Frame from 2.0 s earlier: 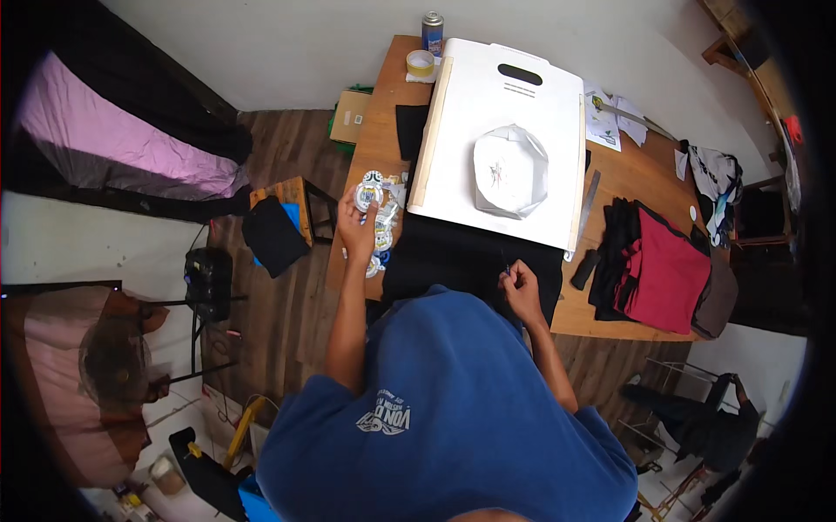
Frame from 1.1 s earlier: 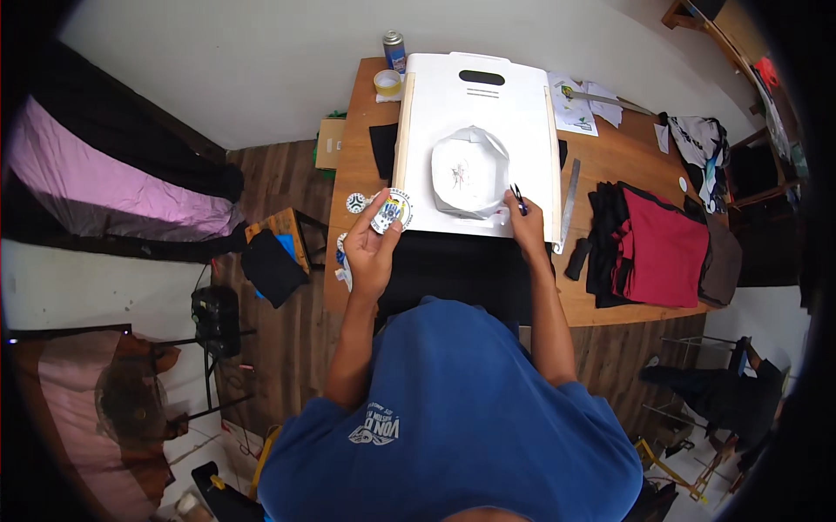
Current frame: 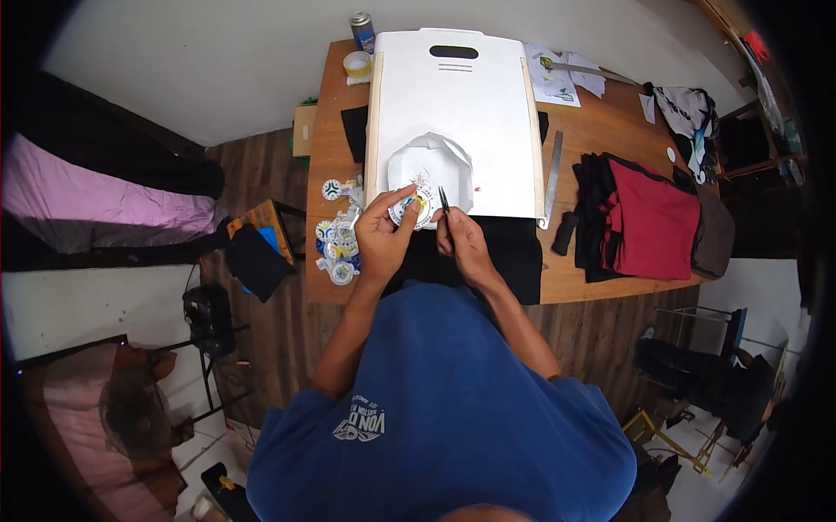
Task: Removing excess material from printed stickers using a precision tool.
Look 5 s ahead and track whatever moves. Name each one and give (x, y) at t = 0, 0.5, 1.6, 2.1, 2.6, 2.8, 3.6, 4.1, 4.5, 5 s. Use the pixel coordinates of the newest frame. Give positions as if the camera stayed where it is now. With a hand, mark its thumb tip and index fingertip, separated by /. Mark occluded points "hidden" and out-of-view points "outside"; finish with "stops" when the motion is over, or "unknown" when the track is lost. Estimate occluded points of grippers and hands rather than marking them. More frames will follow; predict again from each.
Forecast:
round white sticker with blue and yellow emblem: (413, 206) (418, 207) (416, 206) (431, 190) (434, 196) (437, 203) (437, 210) (435, 212) stops
small dark thread snips: (444, 204) (443, 207) (439, 205) (455, 188) (458, 194) (458, 196) (459, 206) stops
left hand: (412, 202)/(409, 182) (418, 205)/(416, 183) (416, 204)/(413, 181) (432, 188)/(429, 166) (434, 193)/(433, 171) (436, 200)/(435, 178) (436, 206)/(435, 184) (436, 209)/(434, 186) stops
right hand: (449, 206)/(427, 216) (450, 207)/(431, 223) (444, 205)/(427, 222) (462, 187)/(445, 204) (462, 193)/(446, 210) unknown

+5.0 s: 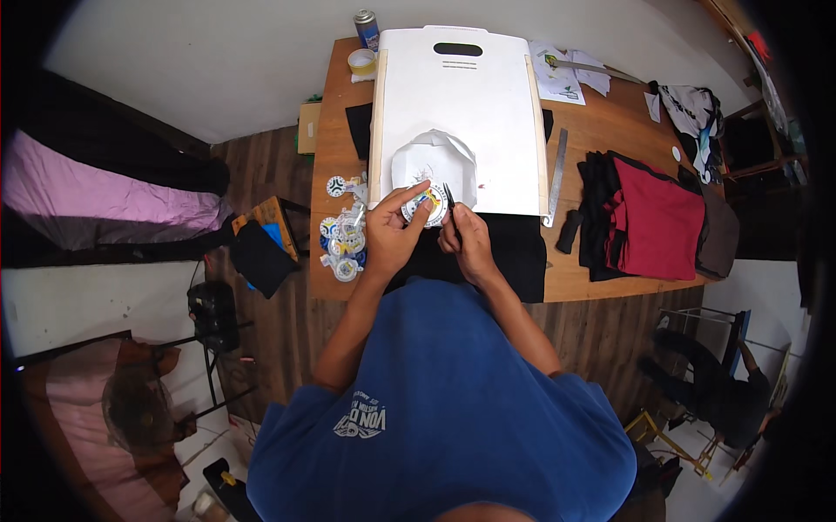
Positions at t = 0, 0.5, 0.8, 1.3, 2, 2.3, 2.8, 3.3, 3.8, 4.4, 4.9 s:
small dark thread snips: (449, 201) (448, 204) (455, 201) (468, 204) (451, 206) (450, 207) stops

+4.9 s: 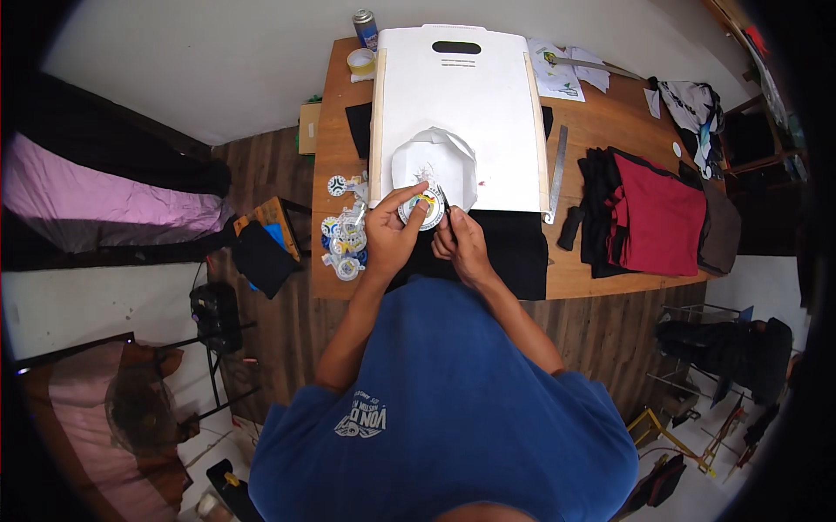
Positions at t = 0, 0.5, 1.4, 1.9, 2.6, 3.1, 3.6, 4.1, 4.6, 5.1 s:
small dark thread snips: (445, 204) (446, 204) (457, 198) (449, 199) (448, 199) (449, 198) (447, 196) (461, 193) (454, 196) (452, 195)
right hand: (453, 204)/(437, 223) (454, 203)/(438, 223) (456, 203)/(443, 210) (458, 200)/(441, 218) (456, 200)/(440, 218) (457, 196)/(441, 216) (454, 196)/(439, 214) (446, 193)/(441, 195) (461, 197)/(443, 215) (458, 197)/(443, 214)

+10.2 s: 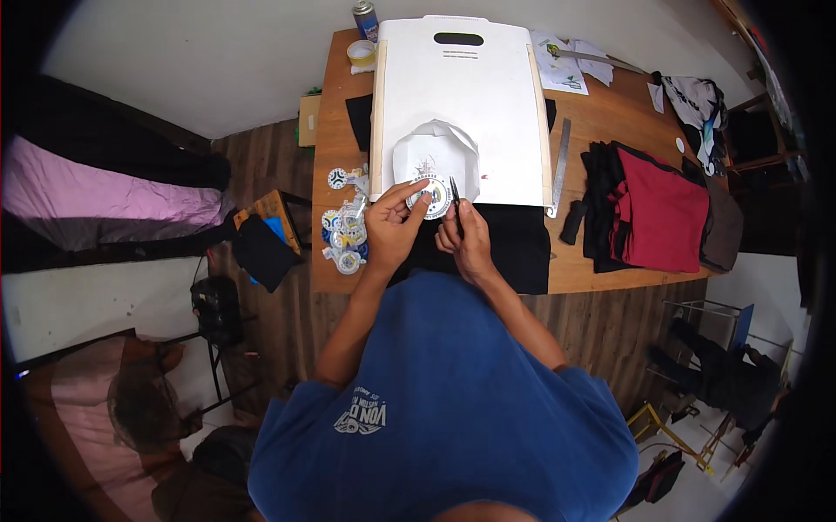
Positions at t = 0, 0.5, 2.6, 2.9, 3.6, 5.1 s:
left hand: (423, 196)/(422, 177) (424, 198)/(424, 179) (430, 202)/(434, 184) (432, 203)/(436, 185) (436, 194)/(438, 179) (433, 194)/(433, 176)

